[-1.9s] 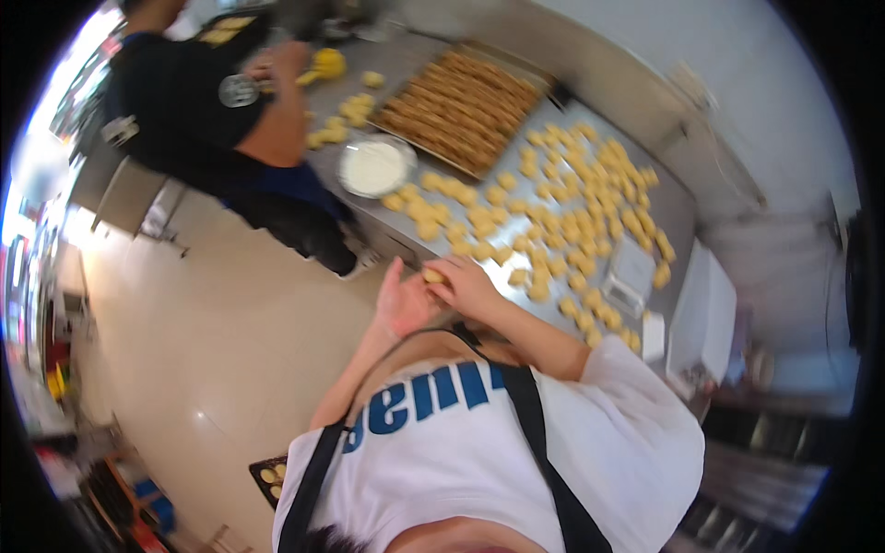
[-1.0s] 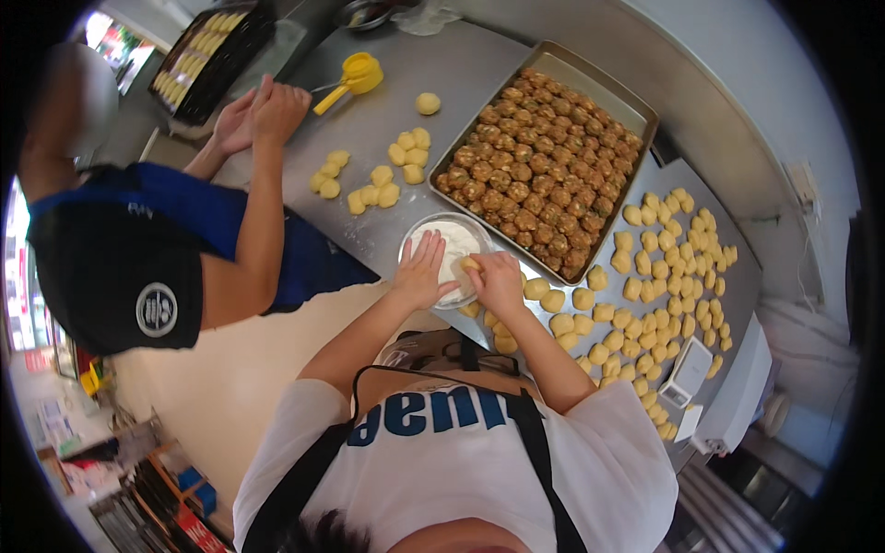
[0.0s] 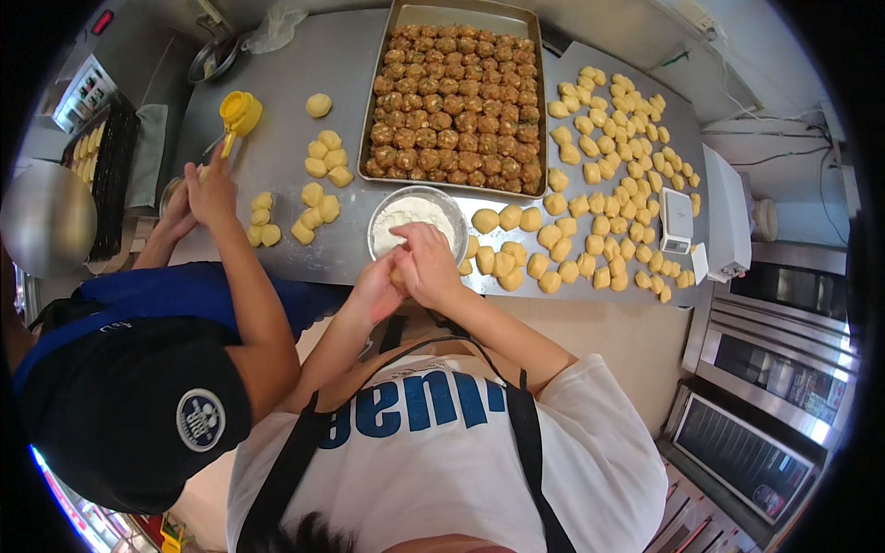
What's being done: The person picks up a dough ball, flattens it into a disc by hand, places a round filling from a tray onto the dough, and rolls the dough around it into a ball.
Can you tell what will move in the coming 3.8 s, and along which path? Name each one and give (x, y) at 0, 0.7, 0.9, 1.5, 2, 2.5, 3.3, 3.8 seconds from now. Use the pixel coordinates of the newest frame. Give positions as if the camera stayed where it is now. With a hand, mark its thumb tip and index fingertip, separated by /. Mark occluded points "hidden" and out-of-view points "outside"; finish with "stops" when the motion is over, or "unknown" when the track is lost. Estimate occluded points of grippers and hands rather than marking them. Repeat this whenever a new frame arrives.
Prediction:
yellow dough ball: (398, 276) (416, 273) (431, 262) (455, 247) (471, 231) (467, 238) (465, 247) (467, 249)
brown filling ball: hidden hidden hidden (528, 174) (486, 212) (469, 236) (467, 249) (472, 250)
left hand: (396, 244)/(419, 245) (375, 224)/(435, 215) (392, 207)/(460, 219) (447, 231)/(455, 227) (465, 209)/(473, 205) (451, 225)/(470, 217) (456, 236)/(475, 216) (469, 254)/(474, 230)
right hand: (397, 262)/(393, 235) (397, 232)/(385, 230) (427, 216)/(420, 208) (523, 178)/(541, 166) (482, 225)/(492, 195) (460, 243)/(459, 221) (469, 241)/(459, 223) (472, 243)/(463, 240)

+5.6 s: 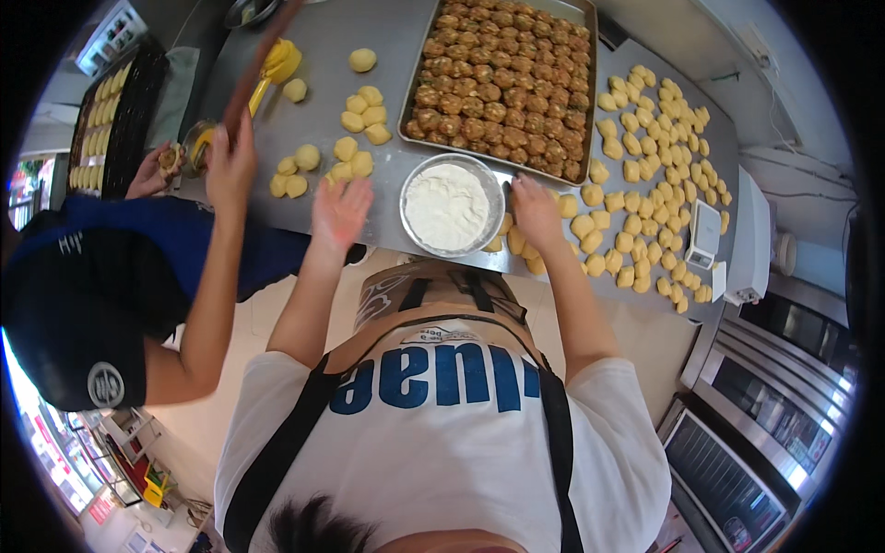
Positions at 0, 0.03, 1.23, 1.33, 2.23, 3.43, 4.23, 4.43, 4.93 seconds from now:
yellow dough ball: hidden hidden hidden hidden (417, 239) (436, 271) (413, 287) (416, 287) (412, 251)
left hand: (319, 183)/(349, 177) (329, 184)/(358, 181) (440, 110)/(468, 129) (452, 110)/(488, 133) (378, 189)/(434, 190) (440, 258)/(444, 258) (418, 277)/(421, 277) (418, 275)/(423, 273) (403, 234)/(414, 230)
right hand: (511, 198)/(510, 191) (515, 198)/(514, 188) (487, 191)/(521, 174) (480, 189)/(524, 168) (476, 201)/(476, 201) (513, 161)/(506, 165) (514, 160)/(512, 164) (513, 162)/(510, 167) (522, 176)/(527, 174)

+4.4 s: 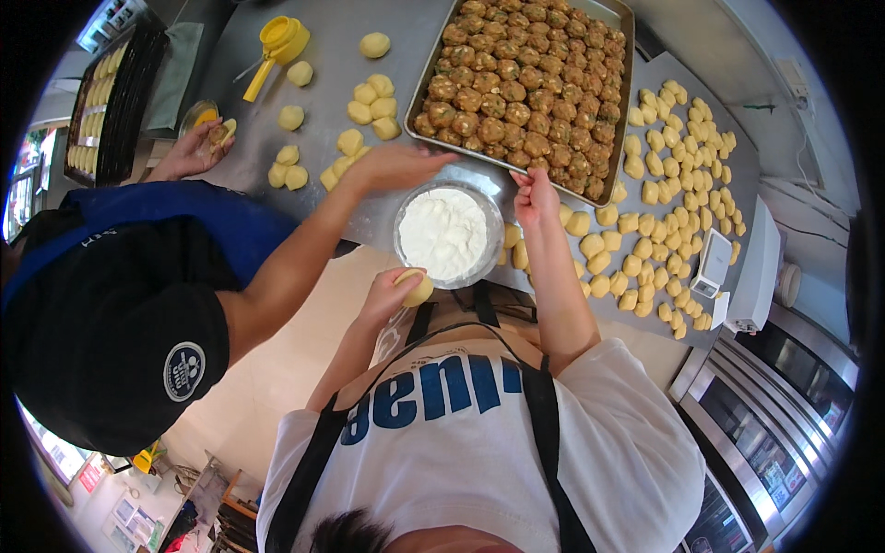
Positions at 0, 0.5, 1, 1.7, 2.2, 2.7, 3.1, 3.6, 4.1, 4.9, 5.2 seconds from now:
yellow dough ball: (415, 288) (414, 245) (443, 221) (529, 185) (481, 159) (460, 167) (443, 174) (472, 215) (470, 223) (377, 149) (377, 149)
brown filling ball: hidden (574, 179) (578, 162) (527, 204) (458, 202) (459, 213) (459, 223) (460, 237) hidden hidden hidden
metal tray of filling balls: (526, 82) (520, 102) stops
left hand: (418, 277)/(424, 273) (406, 233)/(418, 228) (441, 221)/(453, 213) (503, 184)/(516, 178) (449, 171)/(468, 161) (432, 189)/(442, 158) (438, 184)/(453, 156) (444, 223)/(462, 180) (459, 246)/(463, 202) (349, 171)/(357, 167) (392, 285)/(391, 292)
right hand: (530, 167)/(526, 172) (539, 186)/(544, 184) (571, 165)/(581, 153) (499, 211)/(522, 173) (448, 187)/(437, 153) (440, 166)/(418, 161) (451, 176)/(431, 180) (477, 214)/(453, 211) (472, 237)/(447, 219) (473, 237)/(473, 223) (515, 328)/(515, 322)

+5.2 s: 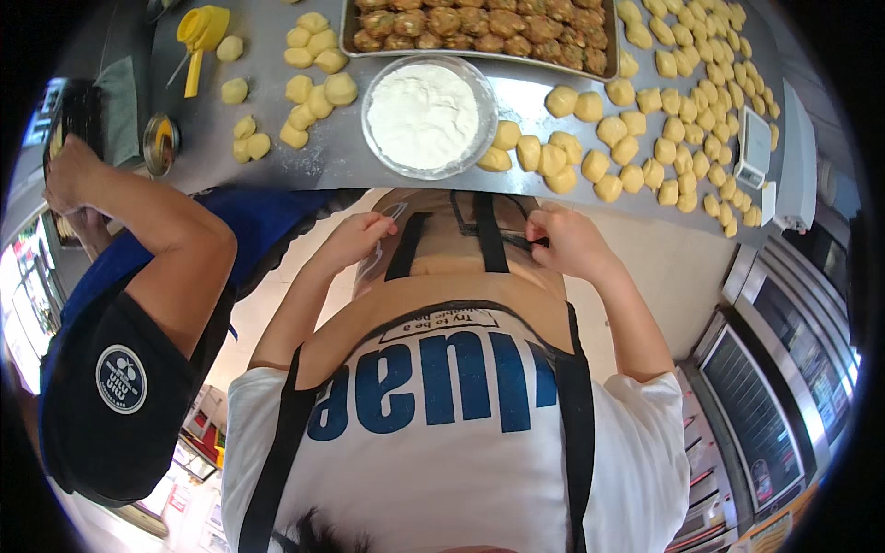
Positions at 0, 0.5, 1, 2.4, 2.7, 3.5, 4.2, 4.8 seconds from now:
left hand: (390, 224)/(393, 232) (442, 228)/(447, 235) (457, 224)/(460, 225) (511, 246)/(505, 249) (500, 239)/(490, 238) (480, 200)/(493, 189) (382, 232)/(385, 203) (405, 213)/(402, 183)
right hand: (540, 246)/(538, 239) (493, 223)/(482, 216) (536, 241)/(541, 227) (538, 248)/(541, 237) (530, 249)/(534, 243) (501, 251)/(511, 249) (487, 173)/(491, 148) (491, 159)/(493, 143)

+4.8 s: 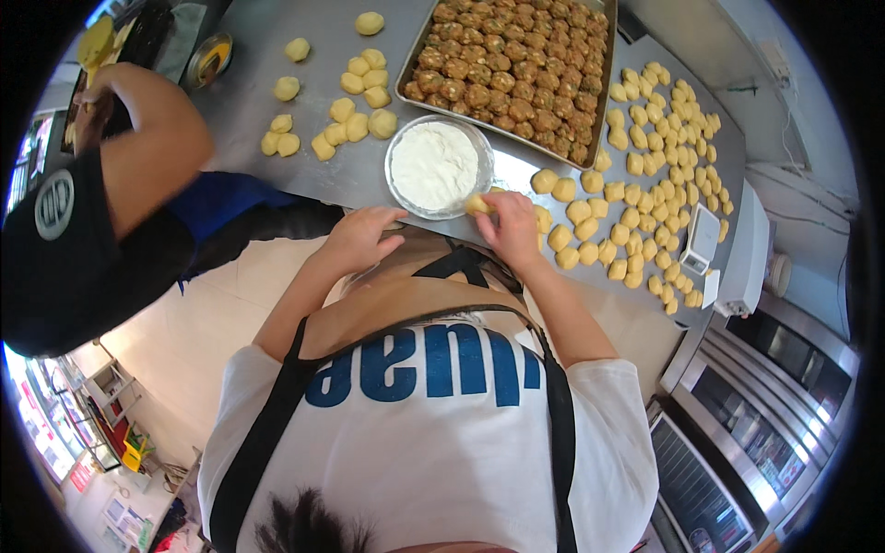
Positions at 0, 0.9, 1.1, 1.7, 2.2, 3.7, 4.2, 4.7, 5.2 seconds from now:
yellow dough ball: (477, 205) (446, 180) (449, 210) (454, 173) (470, 186) (507, 165) (494, 130) (459, 143) (439, 166)
brown filling ball: hidden hidden hidden (546, 123) (542, 121) (502, 170) (493, 134) (455, 147) hidden
left hand: (399, 240)/(403, 215) (402, 95)/(486, 107) (397, 118)/(479, 115) (447, 157)/(456, 153) (474, 174)/(479, 170) (488, 145)/(514, 126) (498, 139)/(510, 112) (456, 146)/(459, 114) (448, 177)/(453, 137)
right hand: (480, 214)/(486, 200) (427, 142)/(431, 98) (430, 150)/(441, 155) (534, 137)/(545, 135) (535, 127)/(553, 120) (503, 154)/(504, 122) (508, 123)/(491, 100) (469, 124)/(443, 117) (453, 157)/(431, 151)

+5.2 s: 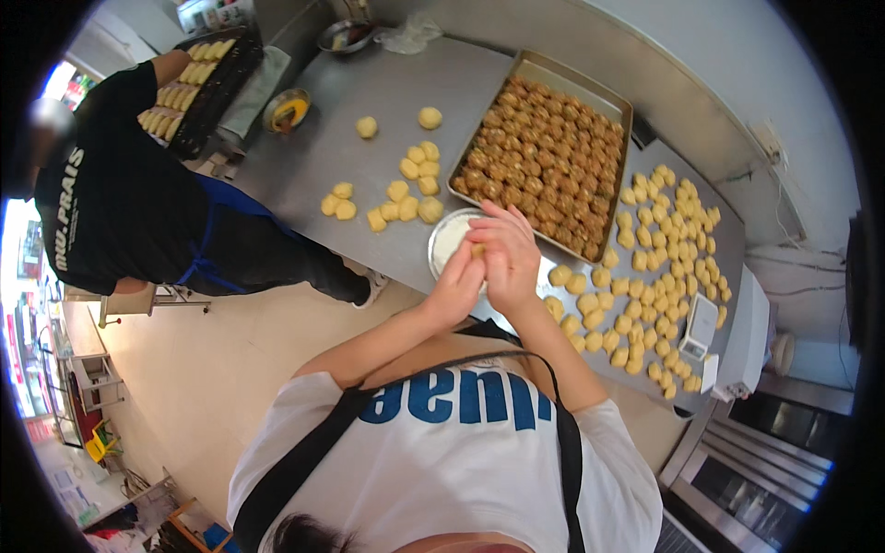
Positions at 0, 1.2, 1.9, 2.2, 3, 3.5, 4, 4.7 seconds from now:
yellow dough ball: (478, 250) (374, 176) (374, 176) hidden hidden hidden hidden hidden
yellow dough ball: (429, 151) (429, 151) (423, 157) (440, 157) (465, 218) (489, 281) (485, 259) (501, 257)
left hand: (485, 260)/(491, 229) (385, 204)/(408, 209) (365, 272)/(386, 269) (376, 270)/(393, 268) (465, 235)/(495, 248) (473, 210)/(521, 228) (465, 236)/(486, 239) (505, 243)/(509, 245)
right hand: (493, 242)/(477, 236) (472, 299)/(480, 270) (427, 162)/(426, 153) (440, 159)/(445, 150) (464, 259)/(475, 232) (488, 232)/(495, 231) (521, 232)/(524, 234) (527, 236)/(540, 230)

